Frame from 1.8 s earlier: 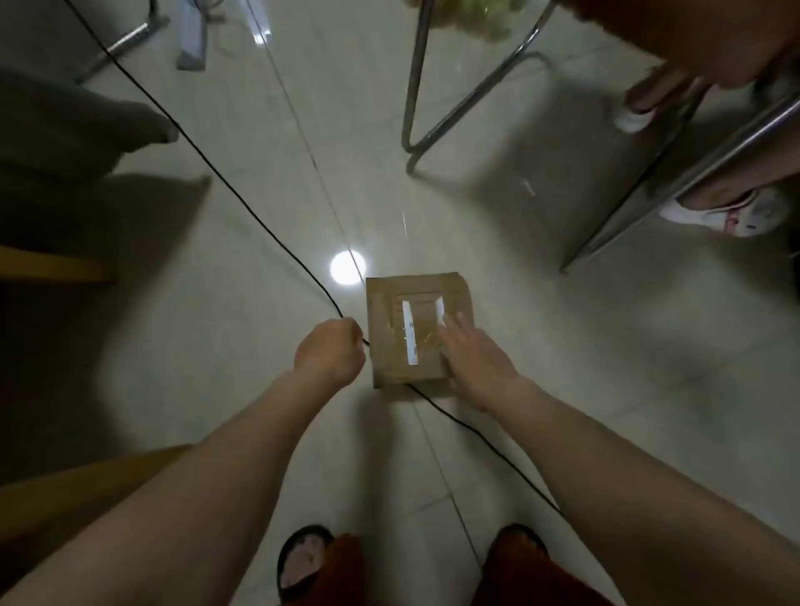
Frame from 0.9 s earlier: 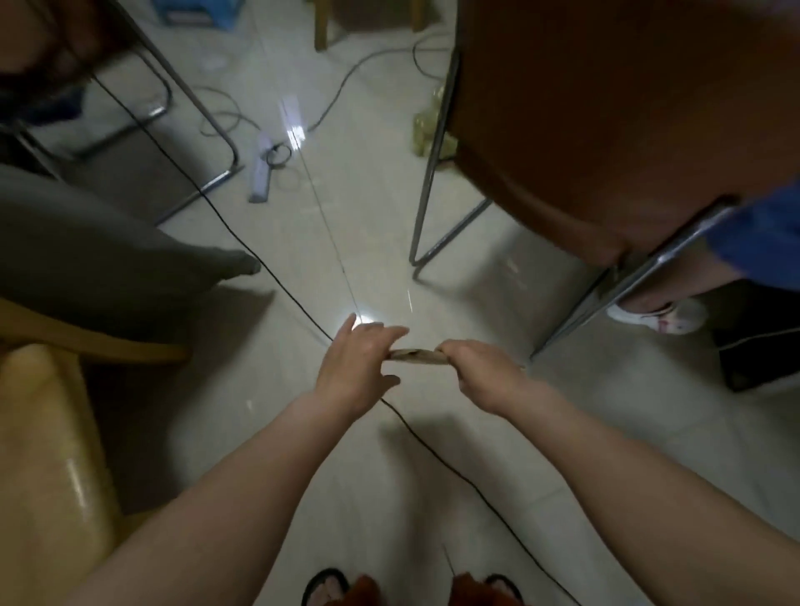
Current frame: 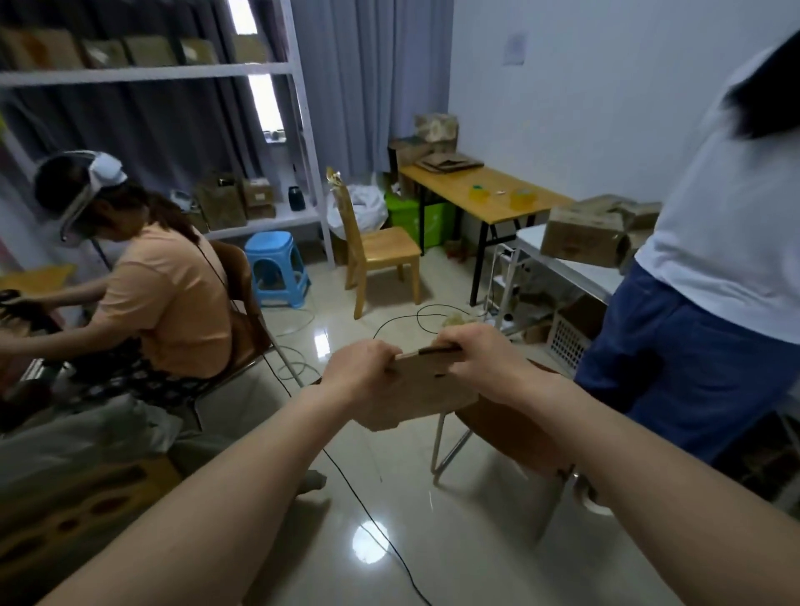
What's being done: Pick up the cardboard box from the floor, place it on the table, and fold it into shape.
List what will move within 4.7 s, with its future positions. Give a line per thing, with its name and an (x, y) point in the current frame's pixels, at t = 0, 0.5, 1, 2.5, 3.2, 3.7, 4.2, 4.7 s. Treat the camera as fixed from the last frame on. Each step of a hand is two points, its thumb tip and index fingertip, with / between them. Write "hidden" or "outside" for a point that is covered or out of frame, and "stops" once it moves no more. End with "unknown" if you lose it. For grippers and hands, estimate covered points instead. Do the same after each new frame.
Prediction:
small brown cardboard box: (412, 389) (405, 335) (444, 253) (383, 192) (430, 172) (435, 151) (450, 141) (470, 138)
left hand: (391, 362)/(403, 368) (381, 332)/(380, 331) (434, 245)/(430, 219) (369, 191)/(374, 193) (419, 169)/(422, 169) (431, 149)/(434, 150) (453, 140)/(456, 139) (475, 135)/(474, 138)
right hand: (442, 360)/(431, 356) (436, 327)/(433, 333) (460, 250)/(457, 252) (399, 186)/(398, 184) (443, 168)/(444, 169) (449, 149)/(454, 146) (447, 140)/(450, 137) (467, 137)/(470, 132)

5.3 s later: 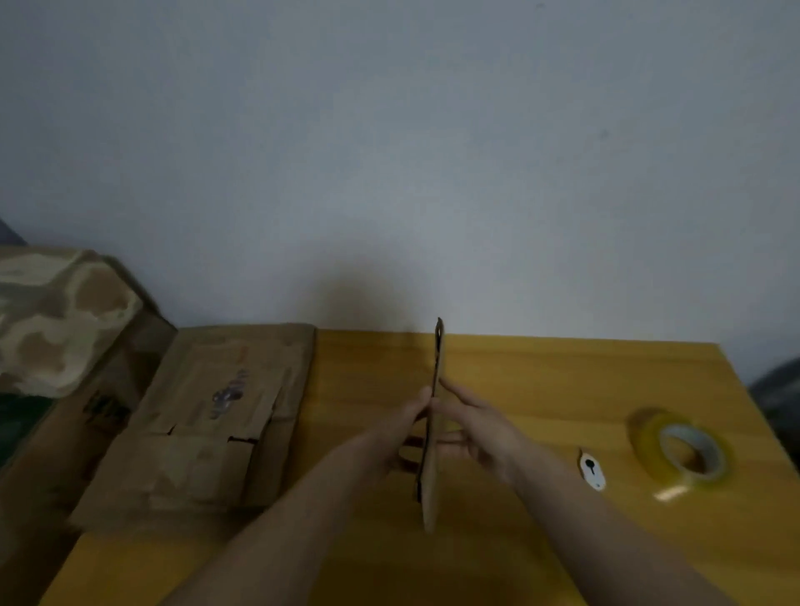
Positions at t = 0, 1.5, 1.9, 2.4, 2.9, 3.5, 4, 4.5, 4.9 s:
small brown cardboard box: (432, 422) (428, 437) (452, 438) (449, 418) (449, 423) (453, 431) (437, 534) (431, 527) (436, 501)
left hand: (435, 385)/(441, 403) (378, 421)/(386, 431) (421, 426)/(420, 416) (424, 418)/(420, 386) (419, 425)/(412, 420) (407, 388)/(405, 390) (406, 510)/(418, 498) (386, 508)/(420, 486) (392, 488)/(410, 482)
right hand: (425, 402)/(433, 378) (469, 453)/(468, 438) (497, 458)/(488, 444) (480, 442)/(481, 404) (476, 422)/(483, 409) (501, 413)/(493, 428) (485, 518)/(487, 516) (467, 516)/(471, 505) (470, 494)/(480, 483)

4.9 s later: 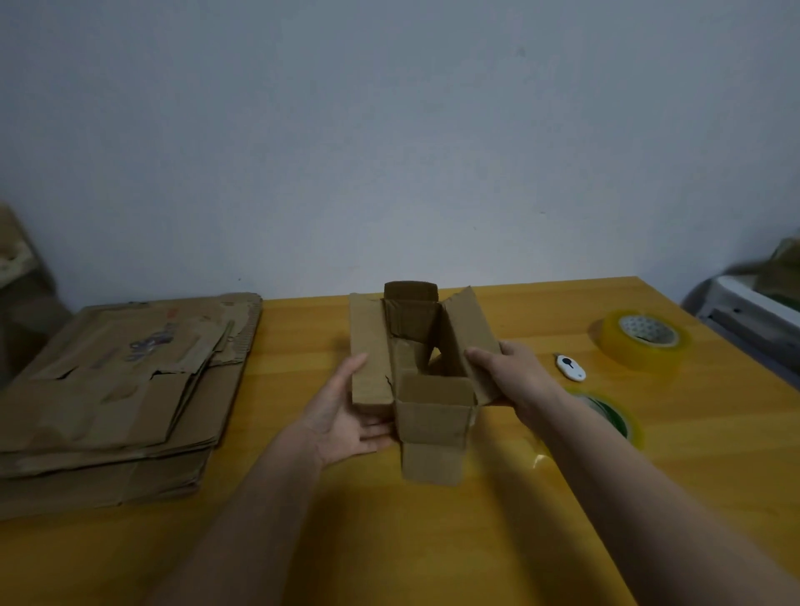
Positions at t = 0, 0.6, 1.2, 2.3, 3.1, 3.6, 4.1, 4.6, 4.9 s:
small brown cardboard box: (425, 379) (431, 362) (423, 363) (409, 362) (402, 369) (415, 375) (431, 398) (429, 403) (420, 403)
left hand: (375, 360)/(391, 382) (391, 282)/(378, 295) (384, 285)/(409, 316) (386, 325)/(380, 272) (385, 326)/(386, 280) (387, 332)/(391, 284) (376, 347)/(347, 305) (395, 425)/(394, 425) (406, 388)/(391, 384)
right hand: (463, 349)/(469, 351) (462, 323)/(464, 315) (441, 303)/(438, 302) (429, 308)/(412, 348) (428, 299)/(404, 332) (425, 304)/(431, 281) (462, 341)/(452, 329) (457, 418)/(456, 414) (438, 422)/(430, 360)

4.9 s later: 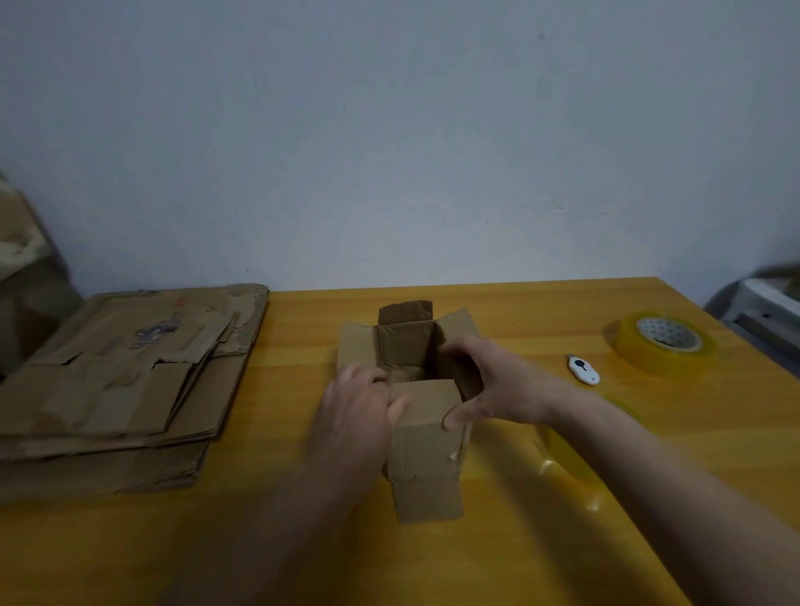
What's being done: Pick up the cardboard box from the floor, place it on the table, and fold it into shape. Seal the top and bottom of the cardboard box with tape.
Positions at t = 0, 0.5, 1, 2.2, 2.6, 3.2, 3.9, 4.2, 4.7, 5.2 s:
small brown cardboard box: (422, 402) (421, 404) (427, 404) (439, 419) (442, 417) (455, 406) stops
yellow tape roll with green core: (594, 444) (594, 444) (594, 444) (594, 444) (594, 444) (604, 448) (555, 339) (498, 359) (485, 326) (477, 328)
left hand: (409, 386)/(394, 381) (411, 390)/(370, 326) (454, 424)/(410, 341) (488, 430)/(449, 360) (482, 450)/(465, 366) (482, 414)/(494, 366) (501, 402)/(467, 303) (464, 351)/(455, 332) (423, 334)/(423, 348) (414, 332)/(419, 349)
right hand: (441, 424)/(435, 358) (399, 391)/(404, 334) (412, 371)/(413, 284) (484, 364)/(474, 345) (499, 354)/(485, 337) (578, 396)/(564, 392) (554, 360)/(554, 355) (488, 371)/(490, 358) (507, 338)/(524, 281) (477, 345)/(495, 322)

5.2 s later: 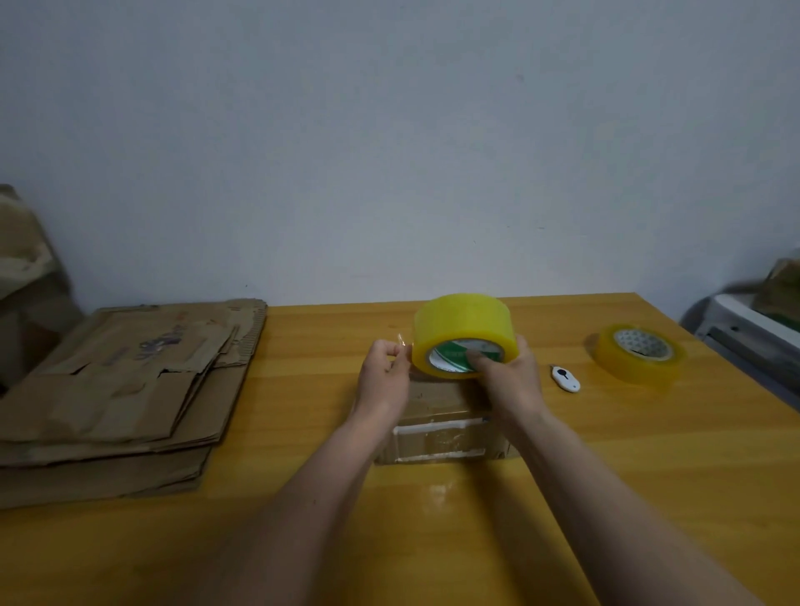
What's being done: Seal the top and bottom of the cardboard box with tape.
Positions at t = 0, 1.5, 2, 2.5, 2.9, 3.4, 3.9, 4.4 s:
small brown cardboard box: (440, 412) (440, 412) (441, 410) (455, 405) (456, 405) (462, 404) (469, 402) (444, 390)
yellow tape roll with green core: (464, 336) (440, 349) (437, 346) (470, 344) (493, 342) (523, 338) (570, 349) (553, 392)
left hand: (407, 341)/(411, 357) (371, 409)/(339, 394) (440, 413)/(398, 345) (454, 417)/(405, 346) (468, 422)/(413, 342) (475, 423)/(416, 334) (479, 425)/(422, 335) (446, 394)/(453, 346)
right hand: (464, 353)/(480, 332) (467, 335)/(472, 340) (461, 336)/(467, 348) (484, 331)/(500, 334) (517, 330)/(517, 316) (537, 331)/(532, 314) (594, 344)/(584, 324) (553, 392)/(562, 365)

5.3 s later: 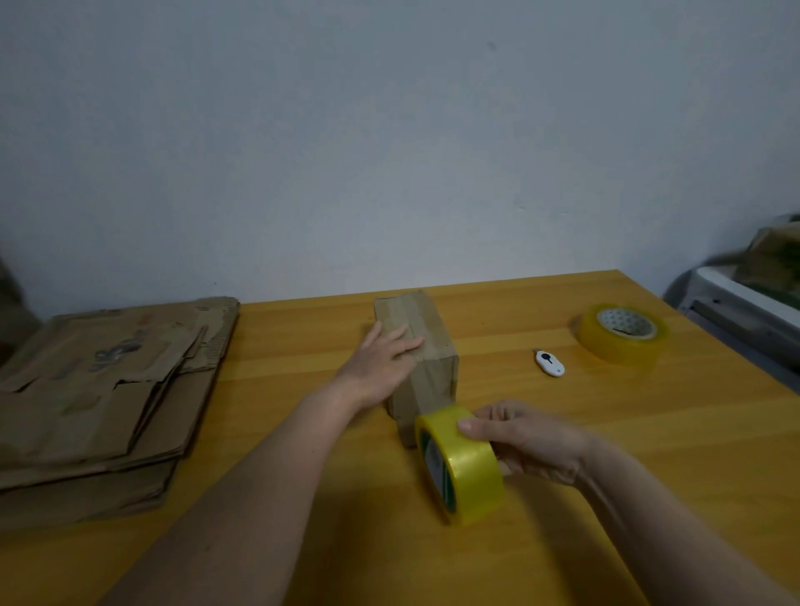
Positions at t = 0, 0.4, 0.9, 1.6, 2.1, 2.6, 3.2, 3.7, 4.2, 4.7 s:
small brown cardboard box: (419, 356) (429, 342) (436, 335) stops
yellow tape roll with green core: (459, 462) (450, 449) (450, 444) (453, 445) (454, 449) (452, 444) (451, 445) (451, 444) (450, 439) (459, 450)
small white box cutter: (549, 362) (543, 359) (522, 377) (451, 348) (449, 360) (465, 366) (499, 409) stops
left hand: (419, 358)/(422, 331) (443, 394)/(430, 330) (446, 390)/(436, 325) (435, 376)/(390, 335) (438, 387)/(415, 331) (438, 386)/(411, 325) (439, 385)/(414, 325) (439, 386)/(414, 326) (427, 385)/(382, 331) (427, 387)/(378, 335)
right hand: (455, 427)/(456, 447) (524, 362)/(527, 364) (525, 373)/(526, 361) (448, 348)/(444, 347) (457, 361)/(444, 348) (469, 374)/(465, 366) (464, 345)/(465, 324) (433, 358)/(429, 333) (415, 351)/(427, 330) (437, 377)/(440, 382)

